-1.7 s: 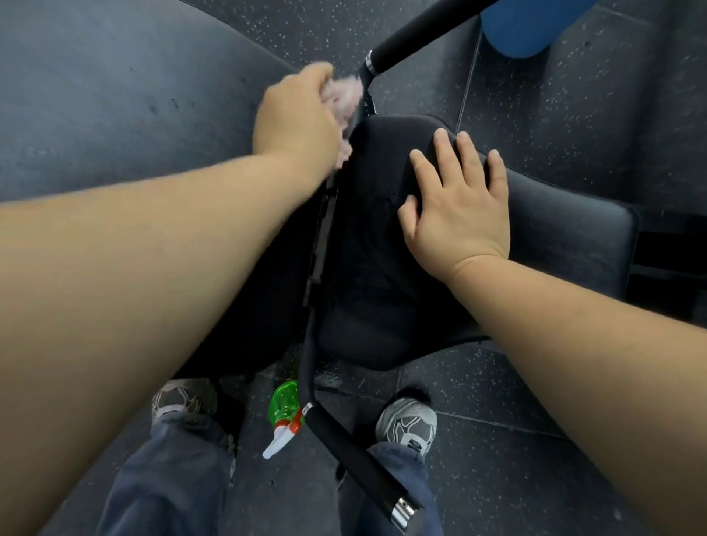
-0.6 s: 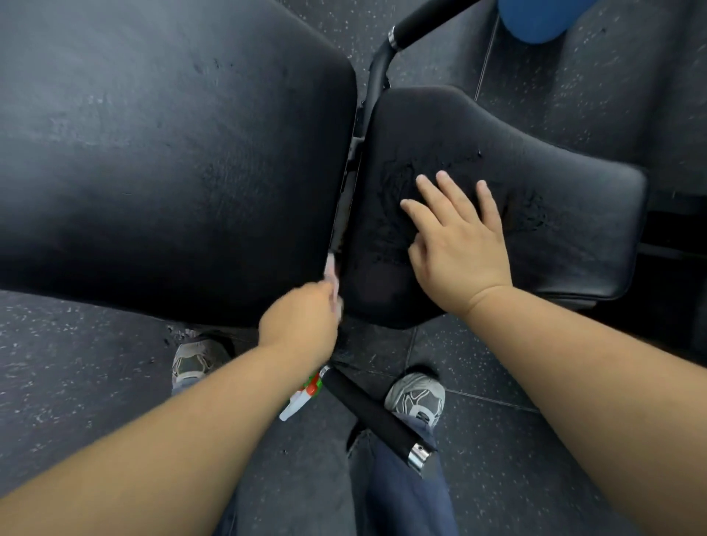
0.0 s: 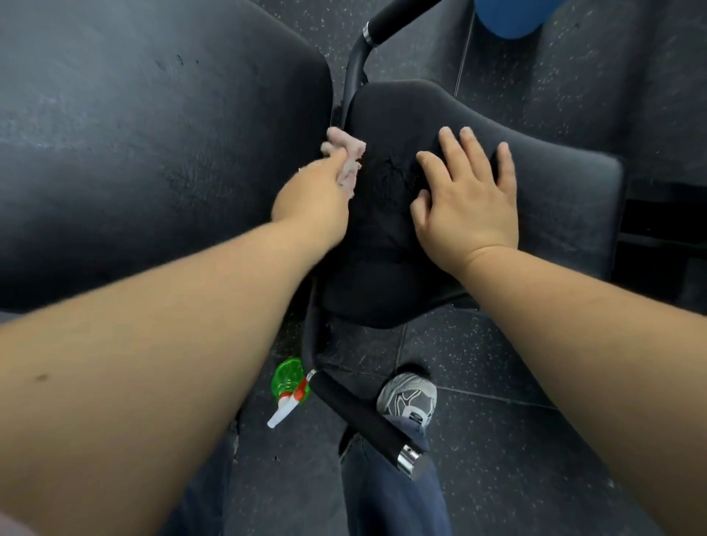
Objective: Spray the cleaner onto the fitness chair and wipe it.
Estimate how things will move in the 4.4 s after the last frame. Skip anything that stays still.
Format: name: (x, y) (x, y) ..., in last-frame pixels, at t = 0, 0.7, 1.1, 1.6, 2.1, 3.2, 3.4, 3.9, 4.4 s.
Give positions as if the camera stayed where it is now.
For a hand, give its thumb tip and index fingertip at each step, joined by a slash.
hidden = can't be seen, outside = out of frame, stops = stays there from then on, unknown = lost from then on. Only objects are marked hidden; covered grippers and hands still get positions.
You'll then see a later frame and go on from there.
pink striped cloth: (346, 157) (347, 87) (355, 172) (308, 310) (243, 420) (263, 410) (272, 376) (251, 265) (287, 299)
green spray bottle: (289, 385) (289, 385) (289, 385) (289, 385) (289, 385) (253, 493) (270, 498) (352, 389) (372, 450)
left hand: (343, 180)/(346, 139) (336, 113)/(344, 49) (326, 218)/(355, 169) (284, 291)/(299, 301) (228, 406)/(259, 383) (247, 398)/(270, 393) (254, 361)/(281, 356) (229, 238)/(261, 242) (268, 275)/(298, 278)
right hand: (425, 189)/(427, 151) (430, 138)/(434, 103) (430, 140)/(431, 108) (412, 221)/(415, 182) (298, 463)/(306, 424) (274, 444)/(276, 468) (295, 428)/(301, 442) (376, 288)/(377, 306) (381, 349)/(385, 369)

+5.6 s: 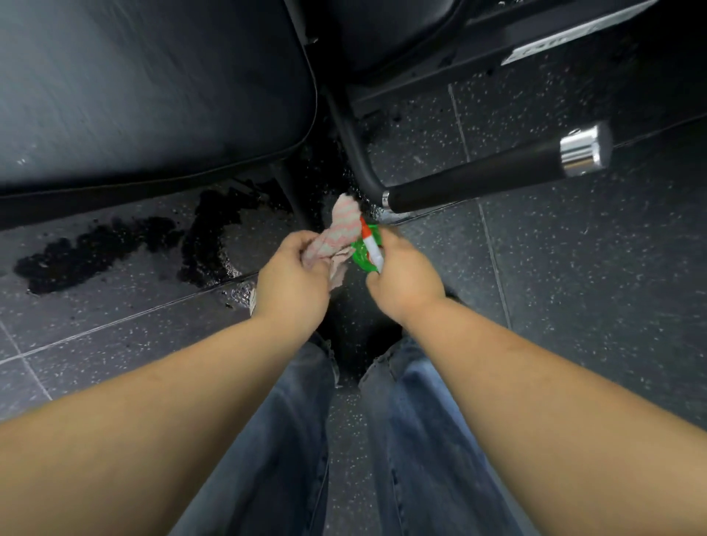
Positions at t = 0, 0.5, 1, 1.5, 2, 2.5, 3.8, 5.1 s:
pink striped cloth: (336, 238) outside outside outside outside outside outside outside
left hand: (322, 257)/(333, 240) outside outside outside outside outside outside outside
right hand: (371, 270)/(373, 229) outside outside outside outside outside outside outside

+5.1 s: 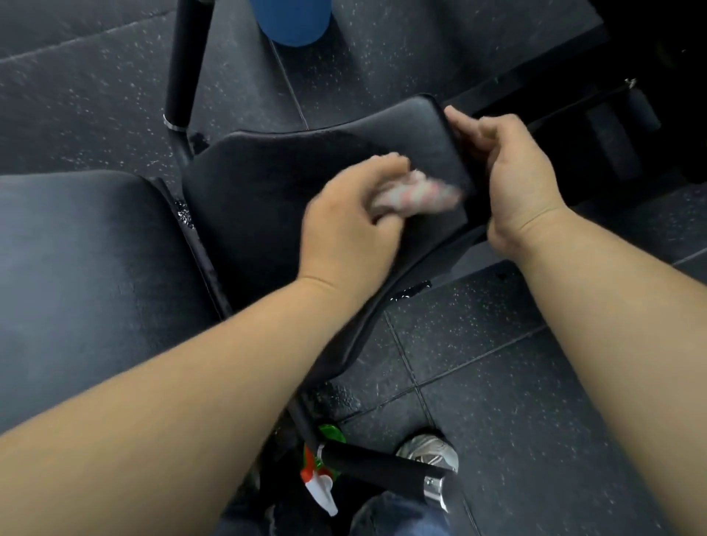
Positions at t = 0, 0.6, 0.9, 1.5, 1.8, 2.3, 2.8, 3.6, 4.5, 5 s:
pink striped cloth: (411, 196) (435, 172) (462, 168) (453, 181) (441, 207) (314, 329) (360, 334) (302, 372) (244, 375) (264, 278)
left hand: (386, 204)/(402, 162) (419, 183)/(436, 157) (456, 191)/(455, 188) (442, 211)/(445, 169) (418, 195)/(449, 142) (289, 325)/(322, 291) (337, 334)/(369, 310) (260, 361)/(310, 327) (230, 363)/(255, 363) (233, 278)/(263, 258)
right hand: (472, 124)/(434, 116) (490, 139)/(438, 135) (507, 135)/(453, 147) (501, 160)/(460, 176) (486, 177)/(458, 153) (496, 202)/(492, 194) (467, 304)/(400, 293) (389, 389)/(355, 354) (387, 345)/(360, 333) (364, 342)/(346, 318)

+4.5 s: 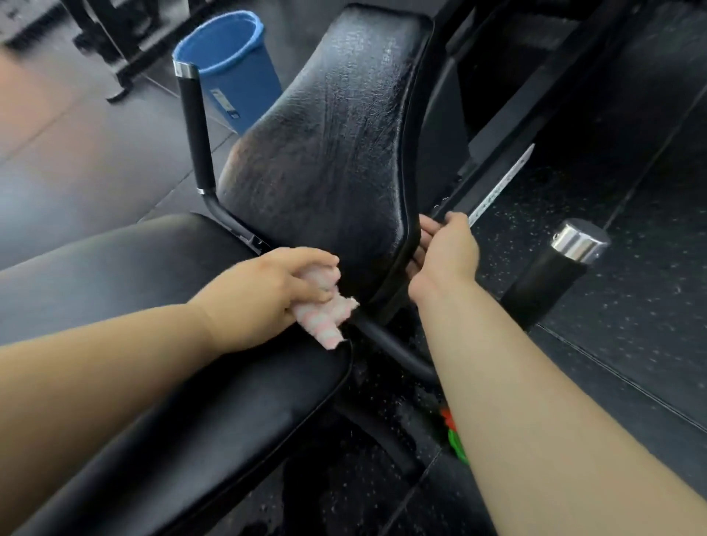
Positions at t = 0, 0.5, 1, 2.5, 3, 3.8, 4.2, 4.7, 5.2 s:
pink striped cloth: (323, 308) (301, 215) (281, 186) (287, 193) (317, 165) (381, 282) (486, 426) (414, 248) (354, 240)
green spray bottle: (457, 442) (457, 442) (457, 442) (457, 442) (457, 442) (457, 442) (457, 442) (444, 448) (394, 434)
left hand: (305, 301)/(327, 291) (275, 221)/(293, 199) (264, 184)/(278, 161) (270, 196)/(296, 188) (292, 174)/(325, 152) (388, 290)/(405, 269) (491, 418)/(504, 426) (402, 238)/(420, 240) (339, 228)/(354, 236)
right hand: (442, 215)/(408, 214) (414, 215)/(389, 215) (415, 183)/(405, 195) (388, 151)/(403, 151) (423, 149)/(395, 167) (405, 258)/(388, 249) (518, 484)/(496, 399) (438, 429)/(462, 431) (404, 349)/(393, 343)

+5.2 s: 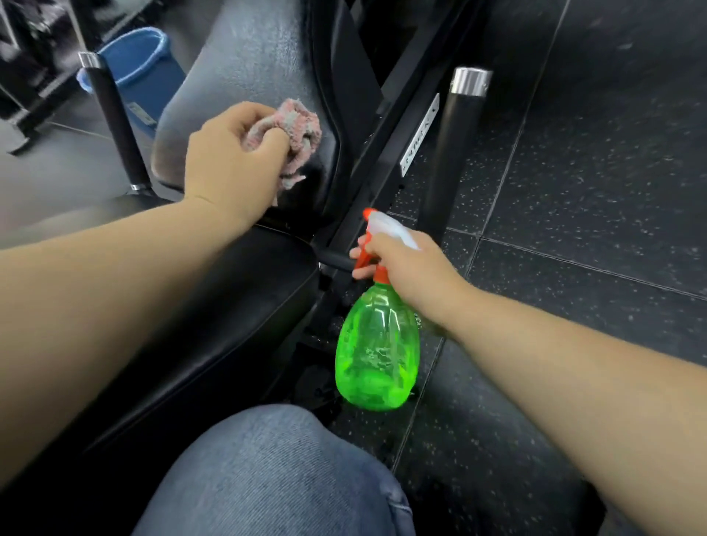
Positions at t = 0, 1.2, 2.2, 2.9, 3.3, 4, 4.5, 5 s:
pink striped cloth: (289, 136) (231, 85) (95, 142) (112, 136) (290, 178) (418, 316) (363, 136) (340, 197)
green spray bottle: (378, 337) (343, 160) (318, 133) (313, 119) (364, 215) (468, 331) (449, 321) (449, 321)
left hand: (274, 125)/(289, 131) (215, 80)/(237, 73) (70, 141)/(84, 127) (95, 135)/(109, 127) (299, 134)/(309, 162) (429, 327)/(434, 317) (352, 141)/(376, 121) (263, 172)/(265, 126)
right hand: (362, 237)/(352, 236) (342, 40)/(337, 11) (201, 55)/(208, 73) (204, 49)/(190, 40) (296, 141)/(298, 138) (486, 326)/(477, 324) (330, 130)/(350, 106) (335, 211)/(329, 198)

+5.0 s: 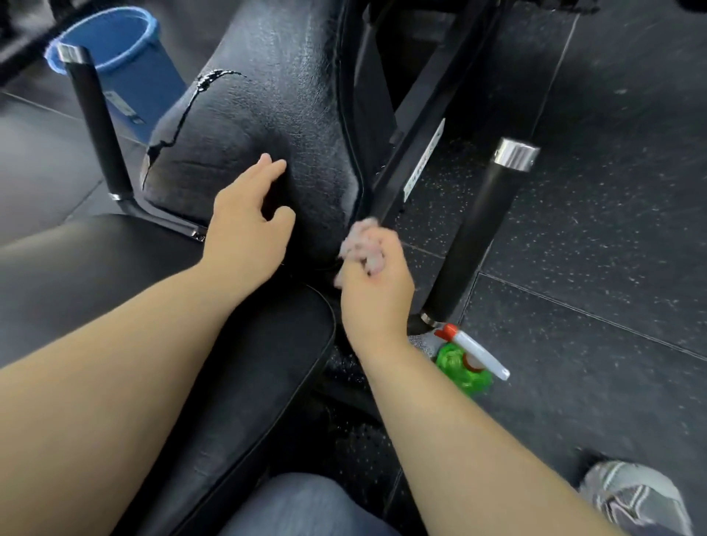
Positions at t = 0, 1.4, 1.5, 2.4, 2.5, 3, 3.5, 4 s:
pink striped cloth: (360, 248) (359, 267) (358, 268) (371, 222) (383, 211) (361, 13) (370, 153) (382, 86)
left hand: (275, 209)/(279, 158) (276, 209)/(280, 158) (277, 209)/(279, 159) (281, 206)/(281, 157) (280, 214)/(284, 166) (305, 133)/(292, 86) stops

